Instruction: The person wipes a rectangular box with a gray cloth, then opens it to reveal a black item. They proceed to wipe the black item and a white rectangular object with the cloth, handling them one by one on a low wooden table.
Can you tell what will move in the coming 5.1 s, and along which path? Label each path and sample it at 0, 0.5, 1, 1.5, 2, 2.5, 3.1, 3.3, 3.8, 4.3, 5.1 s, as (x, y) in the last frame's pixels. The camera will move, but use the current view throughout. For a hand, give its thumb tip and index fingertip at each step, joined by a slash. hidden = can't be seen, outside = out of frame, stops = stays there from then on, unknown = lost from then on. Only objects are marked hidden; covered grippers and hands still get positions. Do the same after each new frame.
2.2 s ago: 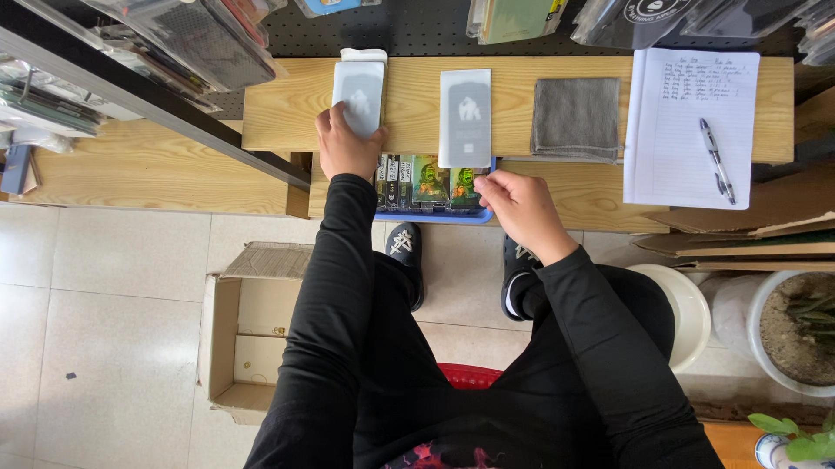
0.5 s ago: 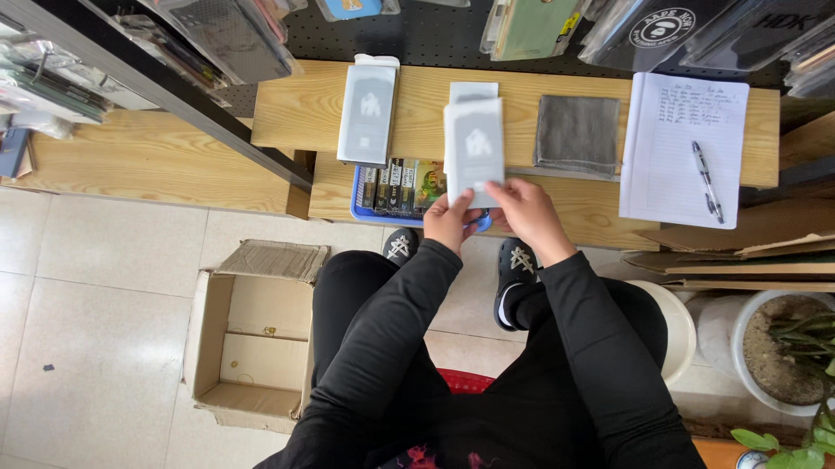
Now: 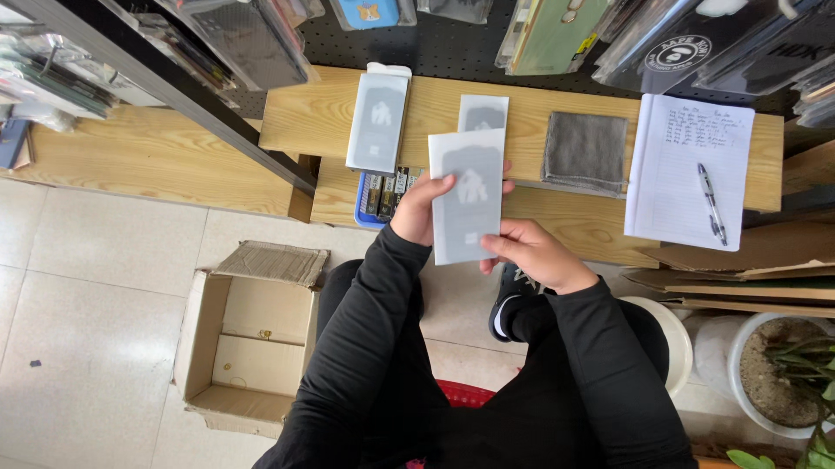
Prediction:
white translucent sleeve: (467, 195) (486, 218) (487, 232) (532, 285) (531, 290) (511, 283) (481, 236) (481, 236) (434, 204) (481, 238) (470, 225)
black glass screen protector: (470, 198) (491, 197) (494, 207) (545, 251) (565, 198) (531, 221) (488, 233) (485, 233) (449, 199) (489, 236) (481, 223)
left hand: (469, 174)/(491, 148) (482, 193)/(530, 211) (471, 189)/(526, 221) (522, 243)/(576, 290) (522, 247)/(577, 301) (491, 205)/(559, 240) (460, 181)/(516, 195) (467, 186)/(507, 185) (413, 156)/(471, 158) (467, 182)/(502, 182) (467, 170)/(501, 173)
right hand: (482, 236)/(472, 245) (478, 251)/(477, 247) (545, 197)/(521, 165) (595, 195)/(550, 157) (628, 175)/(587, 138) (590, 171)/(562, 152) (514, 225)/(520, 169) (511, 242)/(497, 179) (439, 308)/(416, 260) (507, 243)/(487, 191) (477, 258)/(459, 210)

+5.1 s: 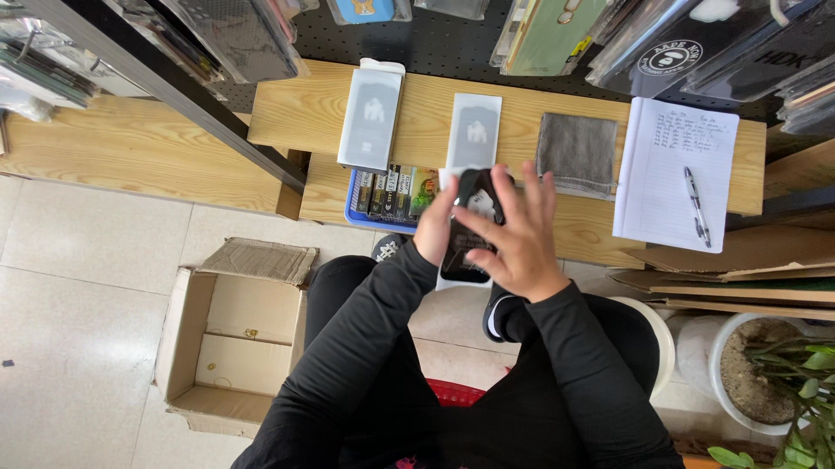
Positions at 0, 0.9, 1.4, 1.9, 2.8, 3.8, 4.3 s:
white translucent sleeve: (462, 227) (434, 202) (427, 194) (437, 198) (450, 208) (424, 189) (424, 190)
black glass screen protector: (472, 224) (443, 194) (432, 189) (440, 196) (453, 208) (425, 178) (425, 178)
left hand: (459, 171)/(492, 175) (409, 152)/(451, 131) (394, 144)/(442, 129) (392, 146)/(462, 148) (428, 161)/(480, 163) (376, 143)/(408, 119) (375, 144)/(404, 119)
right hand: (469, 260)/(451, 211) (433, 297)/(412, 247) (437, 301)/(417, 255) (505, 238)/(497, 184) (508, 235)/(481, 187) (472, 268)/(457, 221) (467, 270)/(458, 220)

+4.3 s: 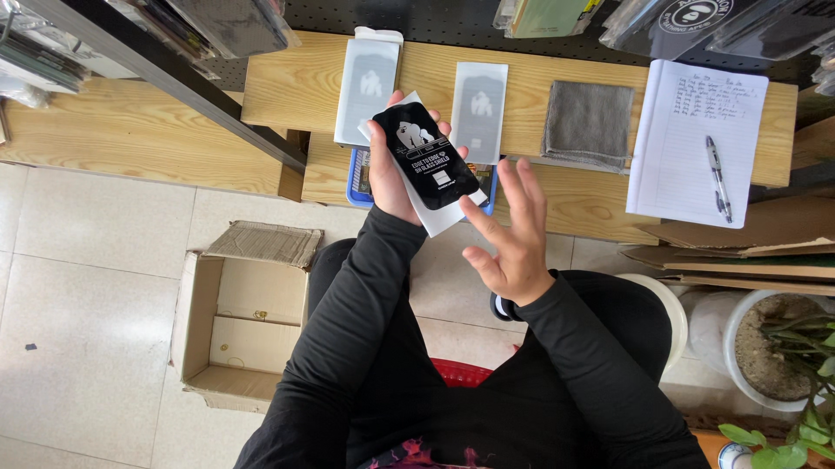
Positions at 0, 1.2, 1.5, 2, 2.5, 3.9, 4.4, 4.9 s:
white translucent sleeve: (424, 169) (483, 184) (485, 180) (462, 181) (482, 196) (481, 192) (487, 168) (496, 175)
black glass screen protector: (425, 156) (495, 208) (499, 195) (549, 191) (540, 197) (539, 200) (541, 178) (589, 161)
left hand: (370, 122)/(401, 93) (520, 213)/(510, 138) (523, 215)/(497, 128) (463, 154)/(478, 155) (507, 160)/(507, 187) (489, 158)/(500, 181) (480, 167)/(477, 172) (485, 176)/(495, 165)
right hand: (469, 255)/(459, 201) (518, 192)/(528, 142) (503, 195)/(515, 140) (614, 153)/(537, 131) (600, 163)/(527, 139) (588, 168)/(520, 155) (540, 182)/(568, 123) (663, 150)/(646, 124)

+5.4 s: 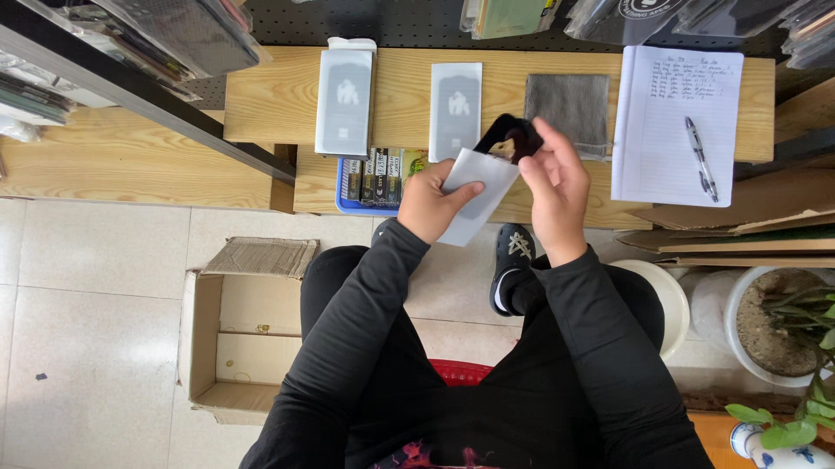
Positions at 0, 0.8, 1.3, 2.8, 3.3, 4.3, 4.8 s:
white translucent sleeve: (475, 197) (468, 208) (443, 187) (467, 223) (441, 195) (430, 140) (337, 104)
black glass screen protector: (498, 152) (467, 212) (443, 191) (467, 227) (441, 197) (430, 143) (337, 107)
left hand: (481, 184)/(474, 175) (483, 185)/(476, 178) (431, 144)/(429, 154) (479, 176)/(475, 183) (413, 133)/(431, 158) (418, 141)/(391, 117) (334, 118)/(331, 99)
right hand: (524, 160)/(539, 124) (493, 180)/(495, 170) (432, 247)/(434, 254) (496, 162)/(497, 173) (444, 207)/(447, 221) (452, 198)/(453, 210) (447, 215)/(444, 214)

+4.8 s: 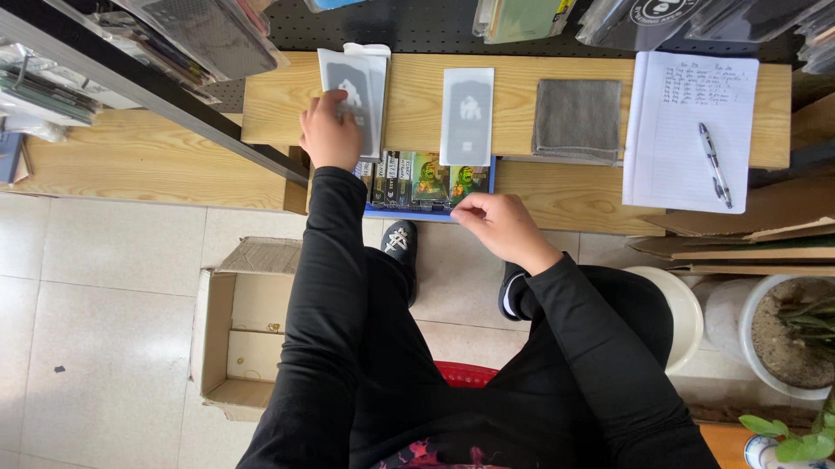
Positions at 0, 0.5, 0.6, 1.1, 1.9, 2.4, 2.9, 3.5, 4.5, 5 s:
white translucent sleeve: (466, 117) (466, 117) (466, 117) (466, 117) (472, 122) (466, 153) (432, 181) (444, 193) (520, 270) (504, 270)
black glass screen protector: (466, 120) (466, 120) (466, 120) (466, 120) (472, 125) (467, 156) (435, 186) (448, 169) (532, 211) (584, 146)
left hand: (347, 118)/(345, 99) (377, 135)/(352, 102) (380, 134)/(351, 101) (384, 126)/(346, 87) (459, 146)/(446, 166) (456, 181)/(450, 183) (404, 139)/(476, 133) (435, 159)/(503, 188) (506, 244)/(559, 273) (496, 223)/(554, 263)
right hand: (456, 214)/(453, 214) (456, 229)/(454, 224) (456, 230)/(454, 226) (460, 230)/(457, 224) (503, 239)/(503, 229) (488, 173)/(499, 171) (456, 209)/(452, 229) (450, 230)/(452, 224) (577, 192)/(538, 129) (660, 119)/(638, 82)

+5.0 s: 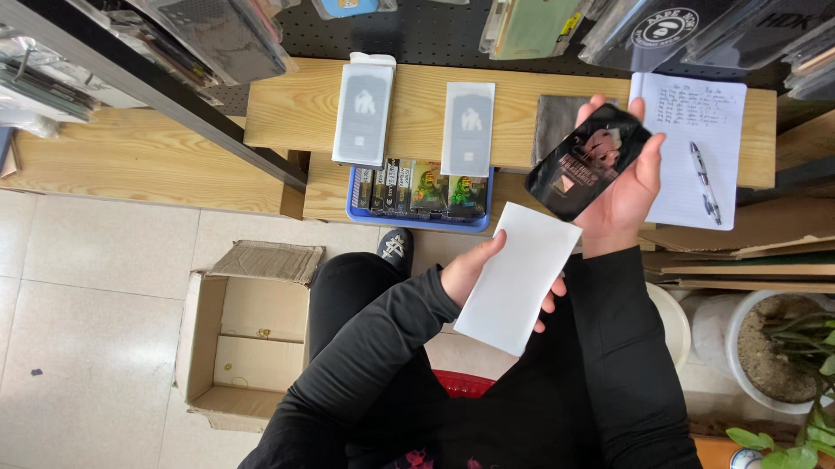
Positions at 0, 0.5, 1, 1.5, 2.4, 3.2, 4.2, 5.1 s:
white translucent sleeve: (518, 278) (491, 241) (473, 217) (445, 200) (462, 201) (464, 215) (473, 211) (463, 206)
black glass screen protector: (588, 162) (494, 228) (478, 213) (455, 195) (467, 201) (481, 213) (484, 225) (473, 206)
left hand: (501, 233)/(557, 273) (476, 182)/(531, 198) (452, 166)/(508, 184) (428, 147)/(480, 156) (445, 152)/(489, 155) (462, 168)/(496, 173) (478, 181)/(503, 182) (444, 165)/(485, 171)
right hand: (658, 138)/(636, 102) (537, 173)/(512, 147) (502, 210)/(513, 149) (455, 272)/(430, 218) (469, 263)/(452, 202) (476, 242)/(474, 176) (498, 223)/(495, 159) (500, 209)/(502, 146)

